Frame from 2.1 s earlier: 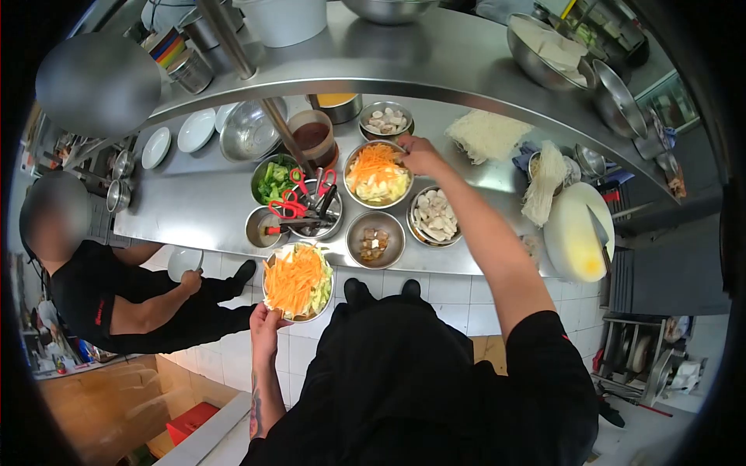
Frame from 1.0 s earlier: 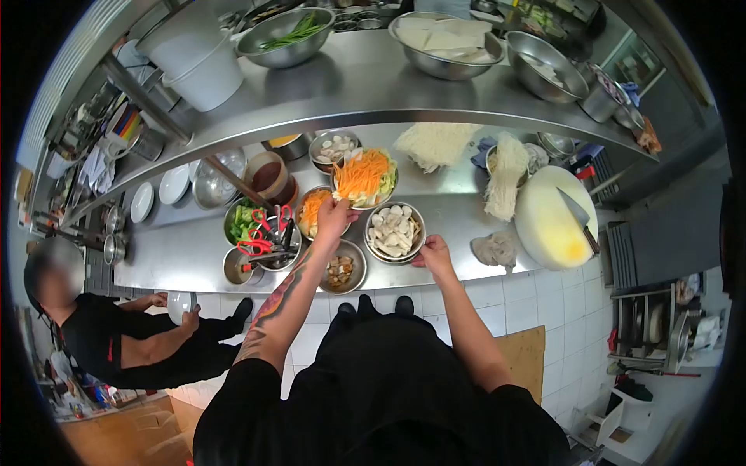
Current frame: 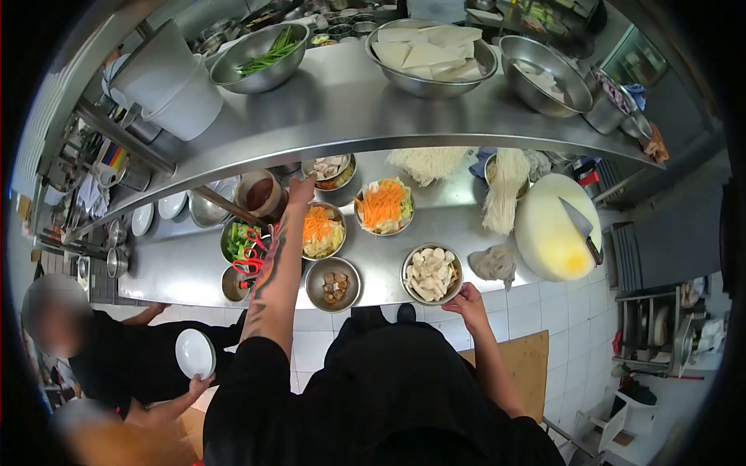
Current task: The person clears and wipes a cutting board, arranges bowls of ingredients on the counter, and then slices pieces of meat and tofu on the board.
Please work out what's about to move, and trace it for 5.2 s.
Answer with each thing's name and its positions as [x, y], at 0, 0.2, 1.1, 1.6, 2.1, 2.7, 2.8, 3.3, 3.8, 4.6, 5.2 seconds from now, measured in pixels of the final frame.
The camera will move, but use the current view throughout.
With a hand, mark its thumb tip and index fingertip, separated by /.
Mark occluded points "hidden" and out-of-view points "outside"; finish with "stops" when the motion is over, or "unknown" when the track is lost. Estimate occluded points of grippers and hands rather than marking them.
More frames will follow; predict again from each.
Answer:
small steel bowl: [333, 284] [333, 284] [333, 284] [333, 284] [337, 286] [344, 293] [344, 293] [342, 293] [358, 289] [341, 290] [343, 286]
browned food pieces: [335, 287] [335, 287] [335, 287] [335, 287] [335, 293] [340, 294] [340, 293] [336, 293] [353, 292] [335, 296] [337, 291]
stacked steel bowls of raw meat and vegetables: [330, 169] [330, 170] [334, 150] stops
left hand: [315, 172]/[301, 174] [325, 171]/[320, 169] [354, 227]/[358, 221] [352, 311]/[352, 307] [329, 301]/[327, 308] [329, 304]/[325, 309] [330, 304]/[325, 309] [329, 305]/[323, 309] [345, 303]/[339, 309] [331, 306]/[327, 312] [330, 305]/[331, 308]
right hand: [451, 292]/[454, 287] [445, 296]/[449, 294] [456, 295]/[454, 294] [482, 276]/[479, 277] [454, 294]/[458, 287] [443, 298]/[455, 289] [444, 299]/[456, 290] [445, 300]/[453, 286] [400, 304]/[399, 303] [359, 295]/[349, 285] [351, 263]/[342, 251]

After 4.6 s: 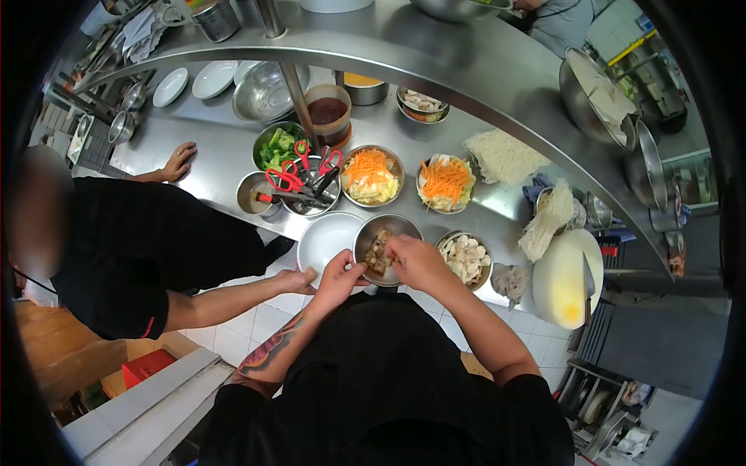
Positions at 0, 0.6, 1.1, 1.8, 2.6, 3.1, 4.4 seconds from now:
small steel bowl: [385, 248] [389, 245] [378, 240] [356, 239] [358, 246] [405, 240] [345, 246]
browned food pieces: [378, 252] [381, 248] [372, 242] [349, 241] [351, 247] hidden hidden
left hand: [364, 260]/[357, 265] [364, 259]/[363, 262] [355, 255]/[356, 256] [332, 255]/[333, 256] [334, 258]/[333, 262] [378, 248]/[377, 253] [323, 267]/[327, 260]
right hand: [400, 261]/[395, 246] [426, 228]/[419, 212] [419, 236]/[403, 220] [428, 209]/[417, 194] [449, 169]/[442, 162] [380, 251]/[388, 241] [465, 259]/[468, 248]

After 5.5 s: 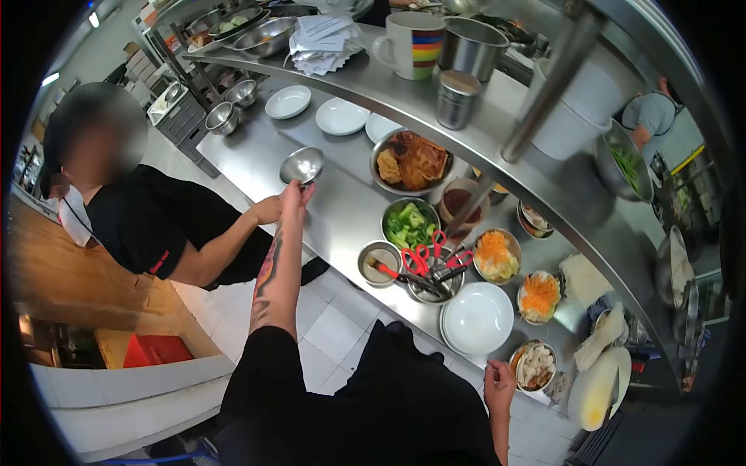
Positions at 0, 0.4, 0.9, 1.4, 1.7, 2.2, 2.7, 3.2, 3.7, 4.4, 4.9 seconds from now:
stacked steel bowls of sliced mushrooms: [534, 366] [534, 366] [534, 366] [534, 366] [531, 363] [530, 363] [533, 360] [535, 362] [529, 352] [495, 288] [497, 293]
small steel bowl: [302, 167] [221, 105] [228, 120] stops
browned food pieces: [533, 380] [533, 380] [533, 380] [533, 380] [533, 380] [533, 380] [533, 380] [533, 380] [531, 361] hidden hidden
stack of round white plates: [478, 318] [478, 318] [478, 318] [478, 318] [478, 318] [478, 318] [478, 318] [478, 318] [487, 313] [509, 300] [509, 300]
large steel bowl of golden fried slabs: [411, 162] [411, 162] [411, 162] [411, 162] [411, 162] [411, 162] [411, 162] [411, 162] [411, 162] [411, 162] [490, 334]
left hand: [299, 175]/[302, 177] [239, 112]/[239, 114] [384, 233]/[387, 227] [468, 381]/[467, 376] [514, 361]/[508, 354] [495, 384]/[494, 378] [516, 355]/[520, 339] [451, 336]/[437, 323] [465, 327]/[457, 312] [450, 336]/[449, 324] [466, 404]/[475, 381]
right hand: [491, 364]/[490, 360] [476, 374]/[476, 371] [489, 382]/[494, 377] [534, 399]/[532, 392] [533, 382]/[533, 378] [527, 384]/[527, 384] [535, 381]/[533, 379] [539, 379]/[536, 375] [537, 366]/[536, 364] [497, 309]/[492, 309] [563, 375]/[559, 370]

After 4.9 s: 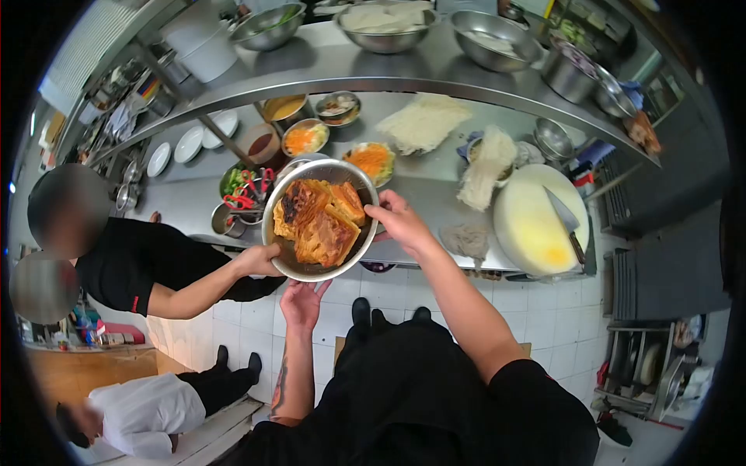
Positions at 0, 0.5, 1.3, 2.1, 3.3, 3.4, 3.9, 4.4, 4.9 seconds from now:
large steel bowl of golden fried slabs: [321, 219] [386, 229] [396, 212] stops
narrow bundle of white noodles: [487, 167] [487, 167] [487, 167] [488, 166] [492, 135] [494, 134] [500, 141] stops
grey wiping cloth: [465, 241] [465, 241] [465, 241] [465, 241] [465, 241] [465, 241] [460, 221] [480, 190] [518, 297]
left hand: [298, 282]/[303, 260] [357, 272]/[365, 258] [362, 244]/[366, 241] [384, 266]/[384, 264] [366, 339]/[367, 337] [394, 323]/[392, 321] [466, 220]/[470, 204] [473, 206]/[484, 194] [513, 303]/[526, 294]
right hand: [366, 202]/[371, 203] [428, 240]/[434, 241] [438, 245]/[440, 242] [480, 172]/[476, 176] [492, 136]/[485, 140] [495, 139]/[489, 147] [523, 325]/[517, 316] [533, 370]/[528, 366] [577, 251]/[581, 236]

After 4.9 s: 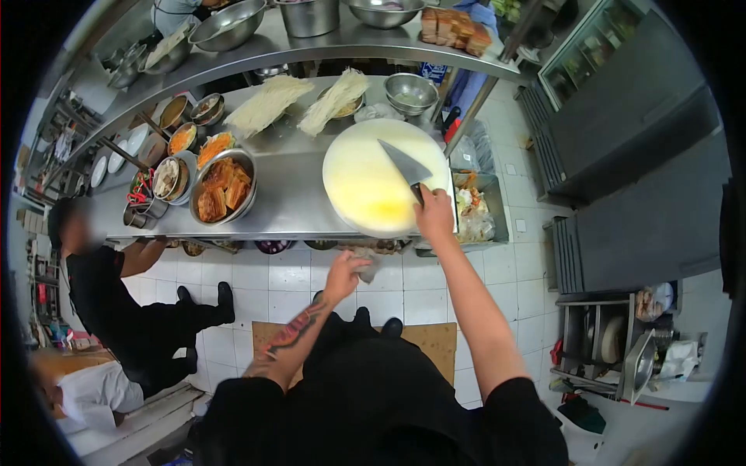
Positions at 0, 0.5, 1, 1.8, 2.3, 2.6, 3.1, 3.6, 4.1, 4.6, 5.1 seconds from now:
grey wiping cloth: [364, 263] [295, 197] [333, 276] [348, 324] [337, 310] [338, 312] [339, 315] [332, 300] [336, 324] [343, 296] [415, 146]
large kitchen knife with dark handle: [408, 170] [423, 176] [507, 187] [509, 98] [510, 70] [512, 106] [536, 138] [479, 68] [488, 69] [504, 190] [487, 215]
left hand: [354, 269]/[368, 259] [303, 210]/[303, 195] [332, 275]/[329, 268] [362, 319]/[353, 319] [341, 304]/[332, 307] [340, 310]/[333, 311] [341, 310]/[334, 311] [340, 296]/[333, 301] [341, 317]/[333, 317] [349, 285]/[348, 283] [434, 140]/[436, 132]
right hand: [421, 203]/[425, 185] [434, 206]/[437, 194] [501, 193]/[494, 202] [513, 108]/[510, 115] [519, 89]/[516, 98] [516, 118]/[513, 127] [530, 156]/[535, 140] [490, 99]/[502, 75] [497, 102]/[510, 81] [501, 207]/[507, 192] [499, 230]/[497, 222]

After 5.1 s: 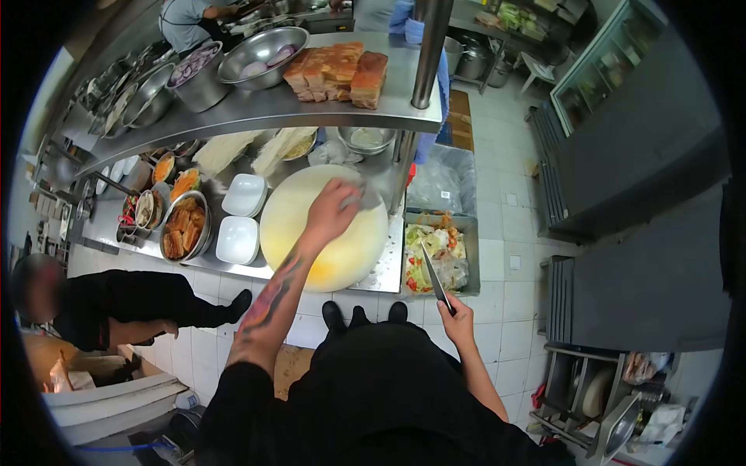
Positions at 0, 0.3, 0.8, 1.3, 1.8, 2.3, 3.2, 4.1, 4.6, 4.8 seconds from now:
large steel bowl of golden fried slabs: [185, 227] [185, 227] [185, 227] [187, 228] [189, 227] [194, 220] [202, 221] [199, 228] [201, 236] [199, 238]
grey wiping cloth: [359, 196] [390, 168] [380, 170] stops
large kitchen knife with dark handle: [435, 277] [440, 287] [390, 254] [354, 244] [349, 241] [342, 247] [341, 238] [297, 223] stops
left hand: [354, 203]/[358, 192] [382, 173]/[388, 157] [232, 260]/[231, 251] [157, 248]/[150, 240] [183, 217]/[160, 205] [177, 219]/[159, 202] [172, 244]/[166, 240] [179, 247]/[176, 243] stops
right hand: [440, 300]/[442, 288] [447, 310]/[448, 303] [401, 281]/[401, 276] [352, 272]/[355, 260] [350, 269]/[354, 258] [352, 271]/[355, 258] [348, 266]/[352, 253] [206, 230]/[193, 217] [202, 231]/[188, 210] [202, 234]/[188, 210]

